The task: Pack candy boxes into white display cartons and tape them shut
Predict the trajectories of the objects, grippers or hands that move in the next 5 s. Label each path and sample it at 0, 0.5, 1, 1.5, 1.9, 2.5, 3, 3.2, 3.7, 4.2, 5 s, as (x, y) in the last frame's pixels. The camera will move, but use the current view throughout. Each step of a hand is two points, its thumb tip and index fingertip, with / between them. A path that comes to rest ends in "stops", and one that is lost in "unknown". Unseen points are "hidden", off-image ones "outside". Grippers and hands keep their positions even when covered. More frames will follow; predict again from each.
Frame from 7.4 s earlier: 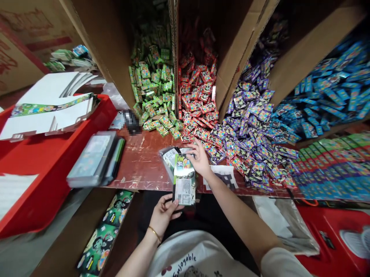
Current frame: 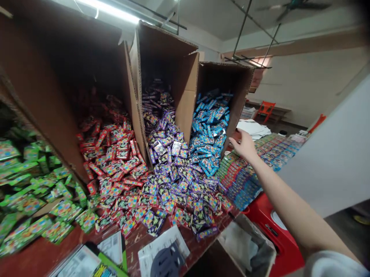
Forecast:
small green candy box: hidden hidden hidden hidden hidden hidden hidden hidden hidden (64, 227) outside

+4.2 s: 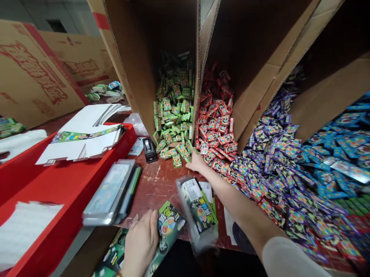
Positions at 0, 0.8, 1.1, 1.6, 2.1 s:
green and black printed candy carton: (162, 235) (218, 264) outside (228, 276) (216, 255)
small green candy box: (187, 155) (247, 207) (257, 217) (245, 235) hidden
left hand: (156, 215)/(158, 223) (214, 235)/(208, 244) (220, 247)/(212, 254) (228, 249)/(219, 259) (212, 225)/(211, 228)
right hand: (189, 165)/(191, 154) (260, 216)/(256, 186) (261, 225)/(260, 210) (245, 238)/(244, 233) (219, 172)/(220, 158)

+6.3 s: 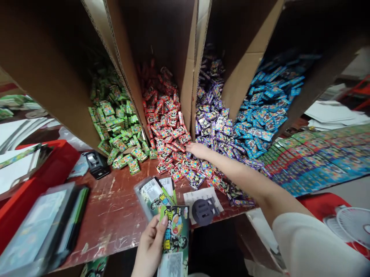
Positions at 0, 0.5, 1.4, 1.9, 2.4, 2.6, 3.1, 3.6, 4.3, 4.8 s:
green and black printed candy carton: (173, 241) (181, 264) (178, 244) (180, 251) (182, 258) (183, 261) outside outside outside outside
small purple candy box: (190, 153) (186, 208) (171, 204) hidden hidden hidden hidden hidden hidden hidden
small blue candy box: hidden hidden hidden hidden (223, 166) (190, 186) (157, 224) hidden hidden hidden
left hand: (168, 220)/(172, 217) (179, 226)/(184, 225) (171, 220)/(173, 218) unknown
right hand: (190, 152)/(186, 152) (190, 204)/(180, 195) (179, 201)/(177, 196) (225, 145)/(221, 145) (229, 161)/(227, 158) (199, 186)/(199, 184) (162, 219)/(161, 214) (158, 245)/(158, 239) (146, 254)/(150, 250) (162, 237)/(161, 238)

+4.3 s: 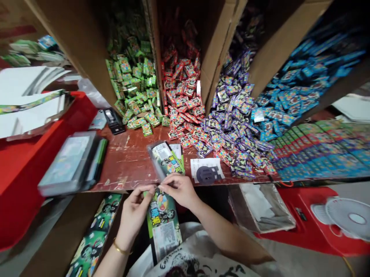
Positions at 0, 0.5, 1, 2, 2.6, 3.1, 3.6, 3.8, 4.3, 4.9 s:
green and black printed candy carton: (164, 225) (170, 221) (190, 199) (189, 197) (191, 190) (199, 175) (191, 214) (188, 218) (185, 217) (184, 217)
left hand: (155, 190)/(152, 189) (167, 187)/(161, 184) (199, 172)/(196, 171) (198, 172)/(195, 170) (207, 173)/(196, 160) (198, 170)/(188, 145) (195, 197)/(182, 171) (191, 200)/(175, 180) (187, 202)/(174, 188) (177, 188)/(174, 183)
right hand: (159, 188)/(162, 187) (172, 180)/(170, 182) (200, 157)/(199, 159) (198, 156)/(194, 145) (200, 163)/(199, 145) (211, 184)/(210, 159) (211, 185)/(226, 174) (200, 183)/(210, 169) (195, 182)/(202, 167) (189, 187)/(200, 170)

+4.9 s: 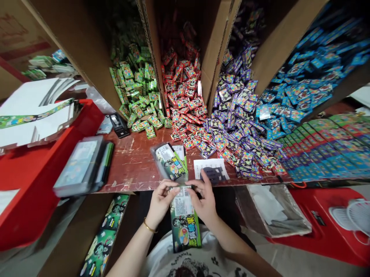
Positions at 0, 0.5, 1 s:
left hand: (178, 189)/(175, 184) (181, 184)/(182, 188) (191, 188)/(184, 184)
right hand: (190, 189)/(201, 171) (191, 182)/(197, 165) (188, 178)/(189, 180)

